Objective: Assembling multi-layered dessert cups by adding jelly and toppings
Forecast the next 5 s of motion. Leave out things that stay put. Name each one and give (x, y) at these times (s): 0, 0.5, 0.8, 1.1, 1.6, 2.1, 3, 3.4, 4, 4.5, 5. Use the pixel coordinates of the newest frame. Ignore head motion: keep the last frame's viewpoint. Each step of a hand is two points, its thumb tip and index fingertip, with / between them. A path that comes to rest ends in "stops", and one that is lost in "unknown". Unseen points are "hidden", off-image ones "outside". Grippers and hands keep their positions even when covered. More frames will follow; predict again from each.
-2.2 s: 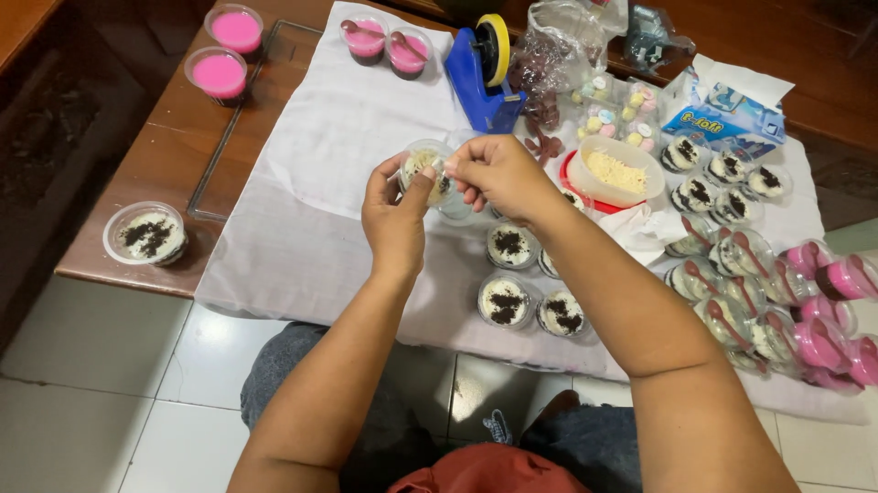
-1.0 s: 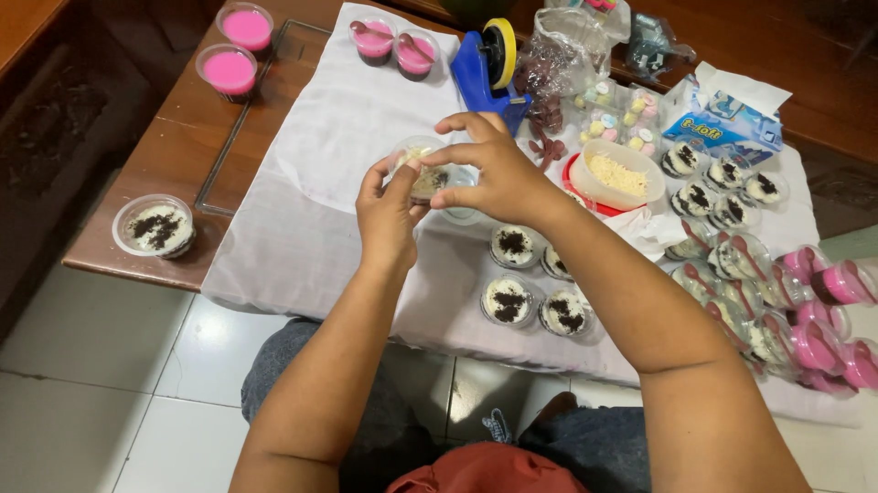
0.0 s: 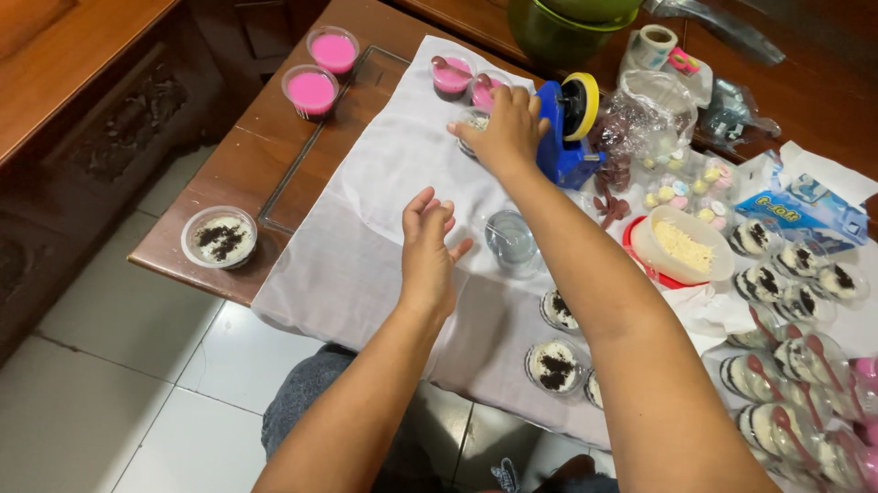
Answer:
cookie-crumb dessert cup: (219, 240) (219, 240) (219, 240) (219, 240) (220, 235) (377, 148) (523, 272) (526, 268) (663, 239) (661, 240) (638, 219)
left hand: (442, 208)/(435, 188) (453, 212)/(447, 191) (432, 211)/(441, 194) (360, 206)/(371, 191) (333, 196)/(342, 191) (367, 201)/(391, 191) (516, 237)/(533, 243) (520, 237)/(534, 242) (663, 194)/(679, 221) (665, 194)/(671, 216) (631, 180)/(650, 198)
right hand: (452, 127)/(493, 93) (426, 100)/(453, 76) (425, 72)/(439, 65) (302, 154)/(304, 114) (243, 265)/(205, 212) (386, 179)/(354, 85) (679, 248)/(689, 237) (684, 240)/(677, 229) (721, 222)/(719, 214) (707, 232)/(692, 222) (653, 250)/(654, 237)

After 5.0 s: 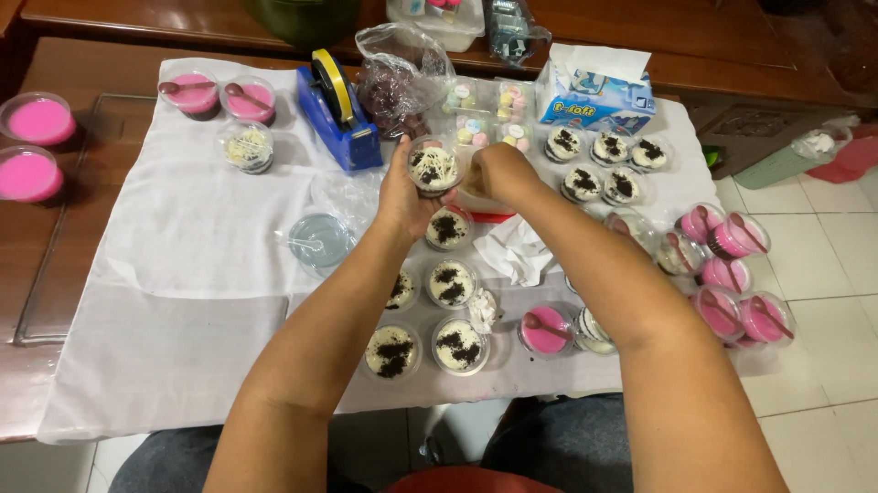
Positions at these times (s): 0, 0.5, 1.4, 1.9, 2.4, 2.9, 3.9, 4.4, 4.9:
cookie-crumb dessert cup: (432, 168) (446, 170) (474, 178) (470, 178) (464, 179) (462, 177) (238, 257) (228, 259) (212, 256)
left hand: (401, 135)/(434, 143) (420, 134)/(446, 146) (451, 135)/(465, 152) (445, 135)/(470, 150) (441, 142)/(460, 154) (434, 140)/(464, 152) (172, 223)/(241, 223) (160, 230)/(231, 226) (138, 233)/(213, 221)
right hand: (478, 187)/(476, 174) (513, 146)/(509, 131) (471, 159)/(469, 155) (475, 160)/(471, 157) (487, 156)/(476, 145) (483, 141)/(482, 144) (515, 237)/(513, 230) (516, 239)/(507, 234) (348, 251)/(343, 242)

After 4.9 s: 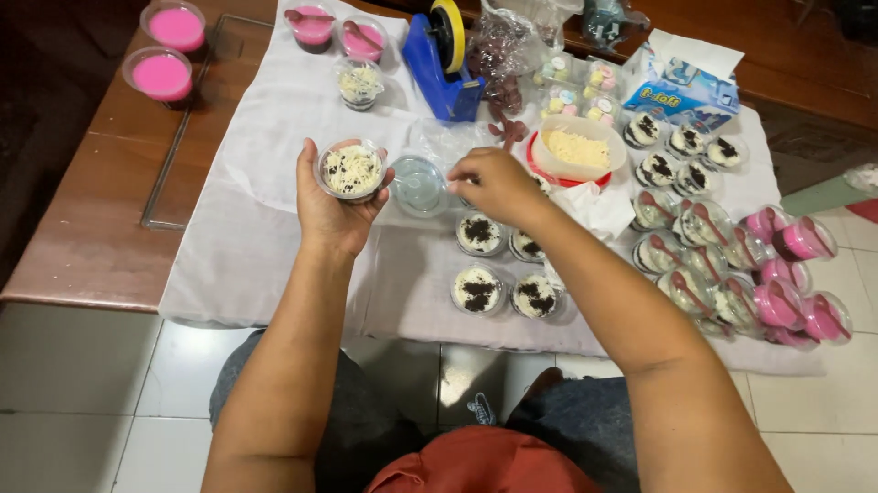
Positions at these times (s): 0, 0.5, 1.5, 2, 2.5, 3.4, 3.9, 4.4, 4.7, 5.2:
clear plastic lid: hidden (408, 180) (399, 253) (403, 247) (412, 243) (407, 257) (410, 254) (429, 242) (442, 234) (430, 196)
clear plastic lid: hidden (407, 180) (399, 253) (403, 248) (411, 244) (406, 257) (409, 254) (428, 243) (441, 235) (426, 199)
right hand: (456, 189)/(451, 181) (421, 219)/(423, 213) (385, 275)/(387, 269) (394, 265)/(393, 268) (404, 268)/(399, 260) (387, 260)/(401, 258) (396, 257)/(403, 258) (402, 238)/(405, 241) (435, 218)/(423, 208) (456, 203)/(442, 165)

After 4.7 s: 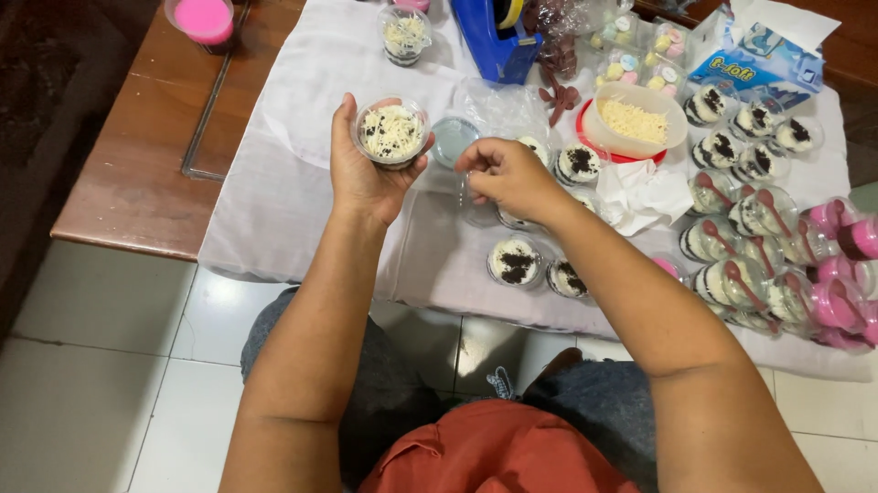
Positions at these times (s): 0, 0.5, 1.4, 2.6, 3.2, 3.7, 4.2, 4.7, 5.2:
cookie-crumb dessert cup: (391, 134) (393, 136) (340, 118) (472, 163) (502, 179) (509, 195) (517, 187) (458, 152) (347, 99)
clear plastic lid: (479, 201) (469, 160) (426, 214) (477, 159) (503, 173) (509, 191) (518, 182) (458, 147) (345, 91)
clear plastic lid: (479, 201) (466, 162) (387, 191) stops
left hand: (342, 101)/(391, 99) (346, 94)/(392, 105) (282, 93)/(334, 83) (442, 134)/(467, 121) (508, 189)/(502, 138) (518, 196)/(507, 162) (531, 220)/(517, 157) (439, 130)/(438, 123) (349, 89)/(327, 72)
right hand: (473, 184)/(461, 172) (496, 168)/(484, 127) (443, 237)/(444, 221) (499, 159)/(517, 147) (549, 138)/(516, 156) (559, 148)/(516, 169) (558, 143)/(527, 149) (529, 120)/(503, 123) (443, 134)/(438, 126)

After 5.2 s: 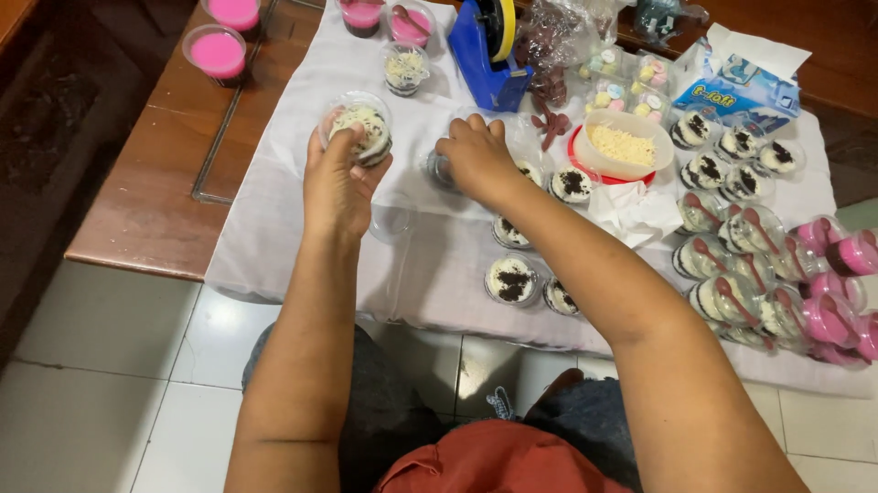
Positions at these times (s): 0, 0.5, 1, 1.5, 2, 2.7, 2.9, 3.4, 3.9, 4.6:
cookie-crumb dessert cup: (357, 133) (406, 146) (434, 154) (437, 155) (435, 161) (426, 151) (425, 151) (428, 154) (428, 155) (421, 150)
clear plastic lid: (355, 126) (406, 141) (434, 150) (436, 150) (435, 157) (426, 147) (425, 148) (428, 150) (428, 151) (423, 145)
left hand: (360, 124)/(338, 107) (383, 134)/(382, 113) (427, 154)/(420, 124) (388, 134)/(424, 124) (416, 148)/(420, 131) (407, 140)/(411, 124) (407, 140)/(411, 123) (413, 135)/(409, 124) (412, 136)/(405, 124) (424, 151)/(399, 124)
right hand: (446, 165)/(441, 157) (458, 122)/(451, 113) (482, 127)/(466, 120) (466, 146)/(469, 120) (528, 75)/(524, 75) (518, 58)/(514, 59) (523, 74)/(520, 78) (518, 97)/(519, 105) (536, 99)/(534, 98) (440, 149)/(446, 153)

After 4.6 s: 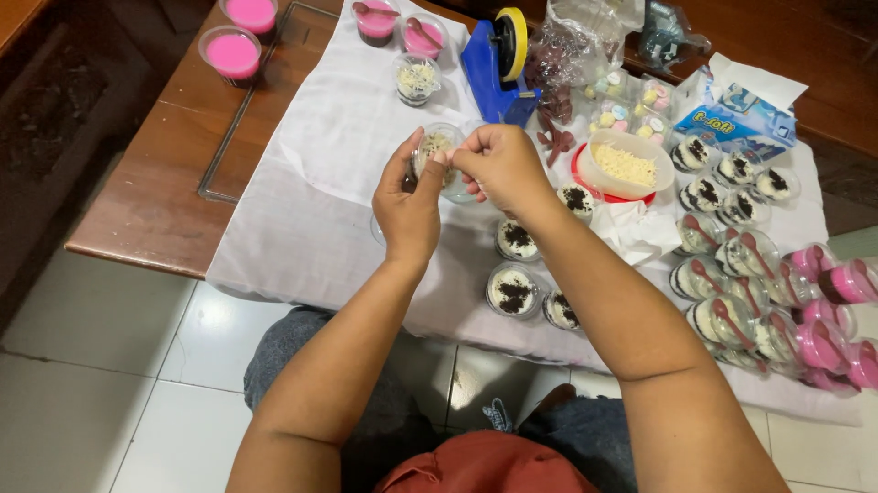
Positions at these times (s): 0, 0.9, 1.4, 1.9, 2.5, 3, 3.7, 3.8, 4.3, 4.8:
cookie-crumb dessert cup: (435, 157) (449, 169) (451, 172) (446, 175) (429, 72) (380, 28) (377, 25) (353, 55) (359, 63) (363, 72)
clear plastic lid: (438, 153) (450, 165) (453, 168) (448, 172) (429, 67) (379, 24) (376, 20) (352, 50) (358, 59) (363, 68)
left hand: (438, 159)/(416, 132) (435, 151)/(427, 137) (461, 173)/(441, 138) (467, 188)/(445, 148) (378, 147)/(362, 129) (375, 150)/(367, 131) (380, 150)/(375, 133) (380, 151)/(376, 135) (352, 155)/(348, 135) (221, 154)/(229, 133)
right hand: (453, 158)/(459, 162) (490, 127)/(482, 105) (505, 137)/(502, 113) (455, 228)/(436, 146) (425, 98)/(428, 37) (369, 46)/outside (369, 50)/outside (346, 77)/(348, 10) (307, 65)/(319, 37) (199, 80)/(227, 25)

